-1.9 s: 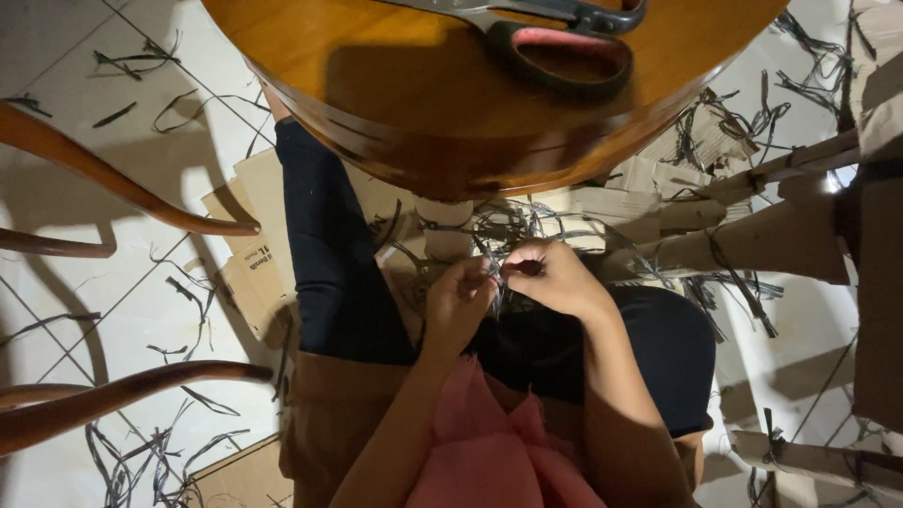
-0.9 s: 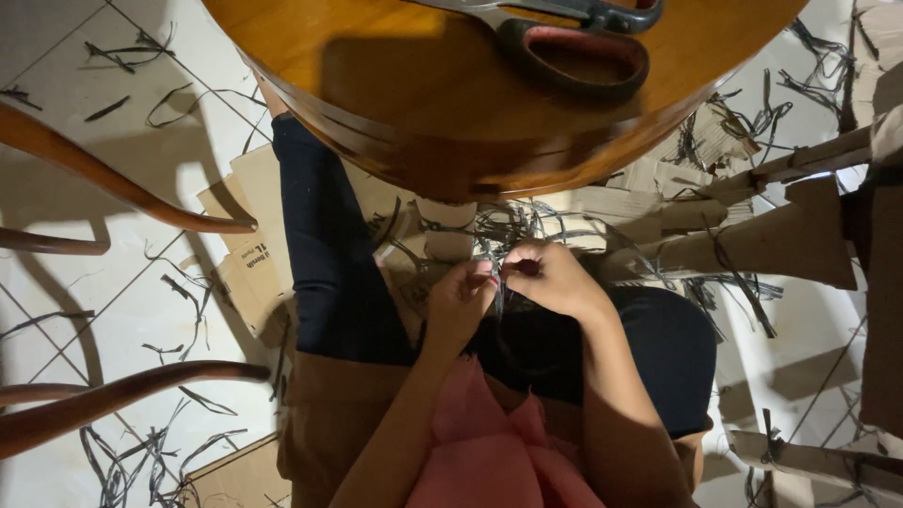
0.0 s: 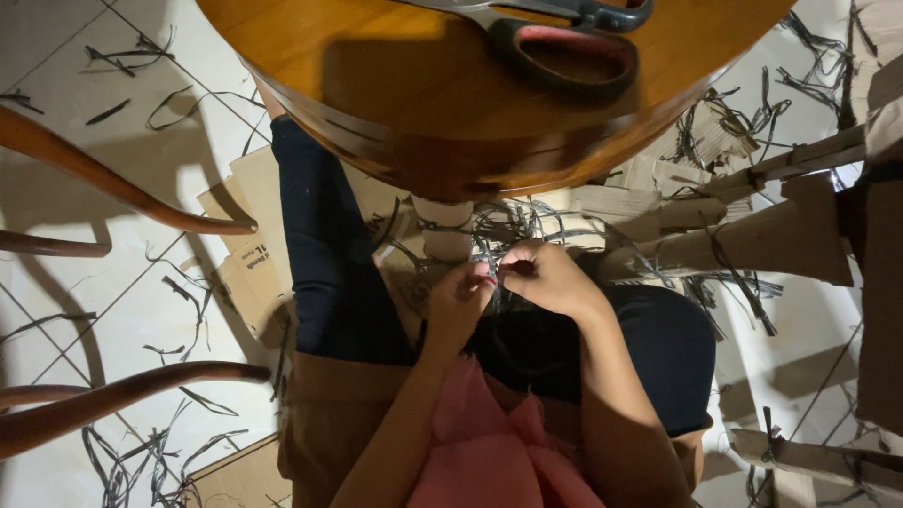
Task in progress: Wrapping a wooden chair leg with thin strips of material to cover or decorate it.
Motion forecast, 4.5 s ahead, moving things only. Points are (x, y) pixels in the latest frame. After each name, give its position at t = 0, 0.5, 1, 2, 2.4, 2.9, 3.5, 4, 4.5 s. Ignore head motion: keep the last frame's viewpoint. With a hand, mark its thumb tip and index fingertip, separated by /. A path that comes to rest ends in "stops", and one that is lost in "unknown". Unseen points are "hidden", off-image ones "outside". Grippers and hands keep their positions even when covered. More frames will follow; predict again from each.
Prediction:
thin black plastic strip: (495, 275) (492, 276) (491, 276) (492, 270) (504, 271) (500, 288) (478, 270) (474, 266) (452, 260)
left hand: (493, 284)/(484, 269) (488, 284)/(483, 268) (490, 286)/(484, 271) (491, 280)/(482, 266) (492, 293)/(478, 279) (450, 315)/(447, 309) (368, 238)/(366, 236) (372, 209)/(360, 204) (394, 225)/(390, 206)
right hand: (502, 279)/(502, 266) (499, 281)/(498, 269) (499, 279)/(499, 270) (496, 278)/(490, 266) (534, 242)/(530, 233) (569, 217)/(563, 216) (607, 254)/(587, 250) (638, 293)/(637, 288) (607, 233)/(609, 229)

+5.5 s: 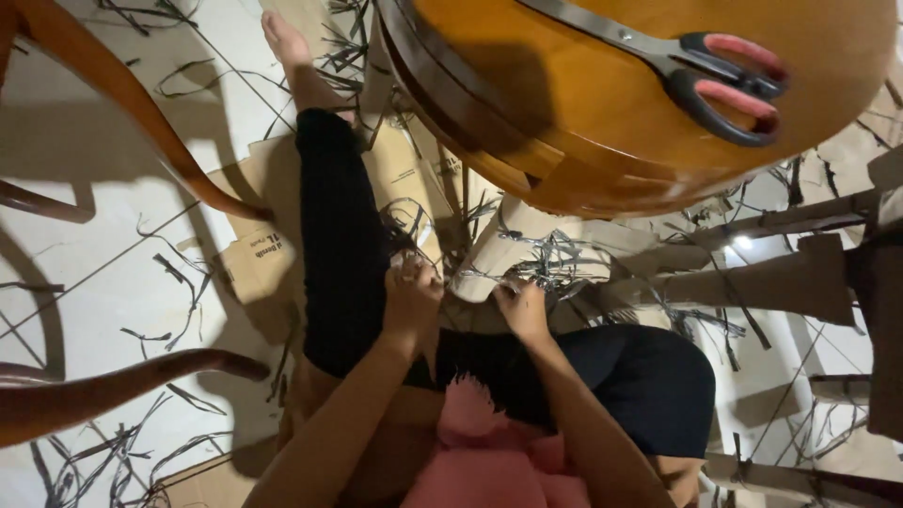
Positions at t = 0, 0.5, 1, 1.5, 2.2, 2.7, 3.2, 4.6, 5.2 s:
thin black plastic strip: (476, 275) (482, 325) (471, 312) (463, 305) (468, 315) (469, 305) (474, 292) (483, 303) (478, 299)
left hand: (432, 287)/(433, 286) (477, 308)/(477, 312) (474, 300)/(469, 290) (459, 292)/(454, 269) (462, 312)/(464, 317) (439, 294)/(437, 288) (441, 294)/(439, 288) (481, 303)/(476, 297) (482, 309)/(474, 300)
right hand: (498, 286)/(500, 283) (487, 325)/(483, 319) (468, 322)/(467, 309) (466, 321)/(461, 317) (474, 319)/(468, 311) (484, 307)/(478, 306) (499, 282)/(502, 284) (482, 305)/(482, 296) (479, 301)/(478, 304)

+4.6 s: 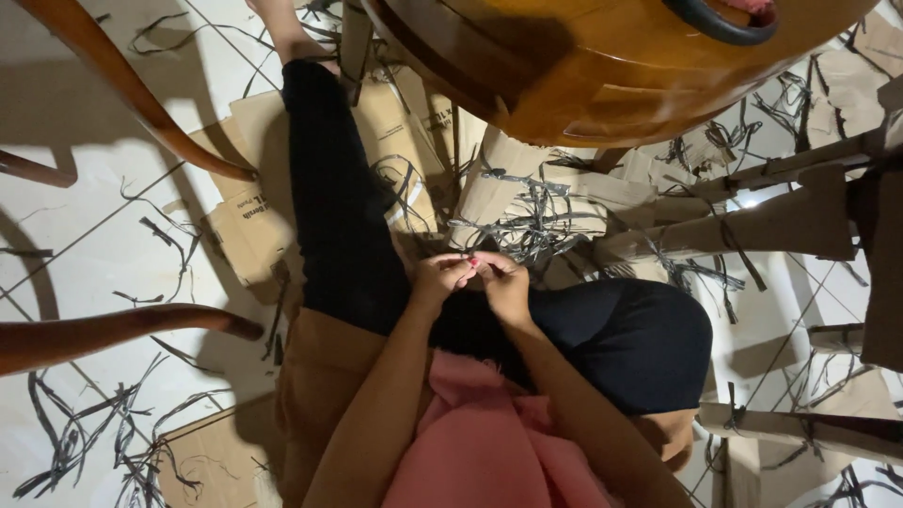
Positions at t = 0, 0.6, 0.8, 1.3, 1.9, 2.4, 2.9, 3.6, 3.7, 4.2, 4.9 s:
thin black plastic strip: (471, 257) (467, 254) (469, 251) (470, 252) (465, 242) (459, 246) (469, 231) stops
thin black plastic strip: (398, 179) (398, 179) (398, 179) (398, 179) (398, 179) (398, 179) (398, 187) (435, 235) (455, 249) (464, 253) (530, 265)
left hand: (472, 261)/(468, 256) (474, 268)/(467, 259) (473, 264)/(467, 256) (468, 255)/(464, 253) (439, 252)/(428, 249) (430, 247)/(428, 236) (395, 203)/(392, 197) (427, 237)/(427, 231) (447, 250)/(436, 246) (454, 258)/(464, 240) (508, 278)/(503, 259)
right hand: (472, 262)/(472, 253) (470, 259)/(470, 262) (472, 258)/(471, 253) (473, 267)/(467, 252) (492, 238)/(493, 236) (486, 272)/(490, 268) (476, 292)/(480, 290) (466, 286)/(463, 280) (469, 269)/(467, 263) (477, 257)/(478, 248) (561, 279)/(546, 239)

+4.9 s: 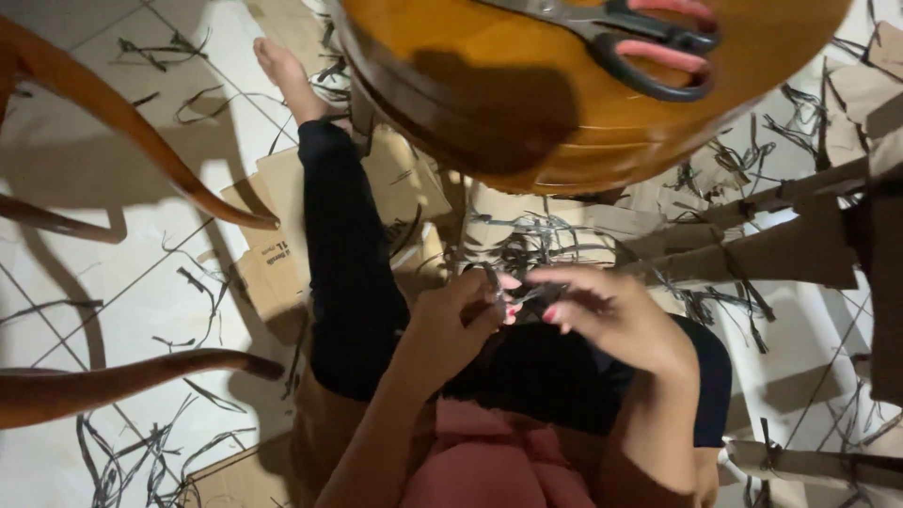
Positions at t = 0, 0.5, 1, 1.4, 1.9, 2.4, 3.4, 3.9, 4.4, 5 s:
thin black plastic strip: (519, 296) (600, 294) (613, 330) (615, 333) (624, 320) (618, 308) (615, 299) (639, 311) (614, 306) (526, 239)
left hand: (498, 310)/(495, 291) (535, 313)/(542, 306) (602, 327)/(593, 301) (607, 332)/(594, 313) (605, 327)/(599, 297) (600, 324)/(597, 298) (596, 312)/(592, 314) (585, 315)/(589, 301) (572, 300)/(588, 289) (503, 272)/(454, 220)
right hand: (548, 309)/(532, 271) (614, 320)/(600, 307) (616, 345)/(614, 324) (599, 346)/(598, 337) (605, 346)/(601, 319) (605, 347)/(604, 315) (605, 345)/(605, 326) (592, 344)/(590, 339) (615, 331)/(619, 316) (552, 258)/(545, 241)

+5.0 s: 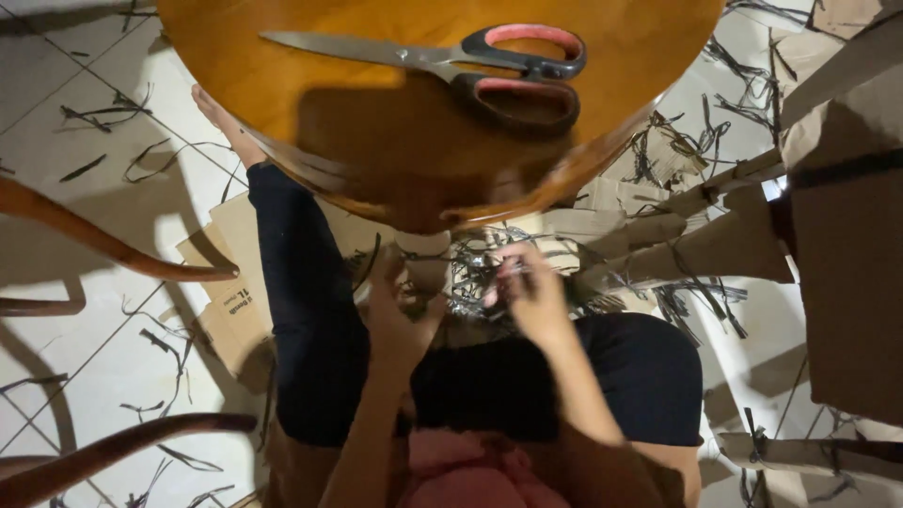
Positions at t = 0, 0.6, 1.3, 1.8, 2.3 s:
round wooden side table: (437, 92) (437, 92) outside outside (391, 7)
thin black plastic strip: (466, 262) (437, 271) (472, 224) (519, 244) (541, 224)
left hand: (448, 298)/(393, 251) (438, 283)/(419, 263) (414, 262)/(384, 226) (403, 282)/(382, 251) (381, 287)/(369, 284)
right hand: (501, 275)/(490, 259) (439, 290)/(431, 281) (474, 258)/(471, 244) (517, 263)/(502, 249) (522, 220)/(542, 188)

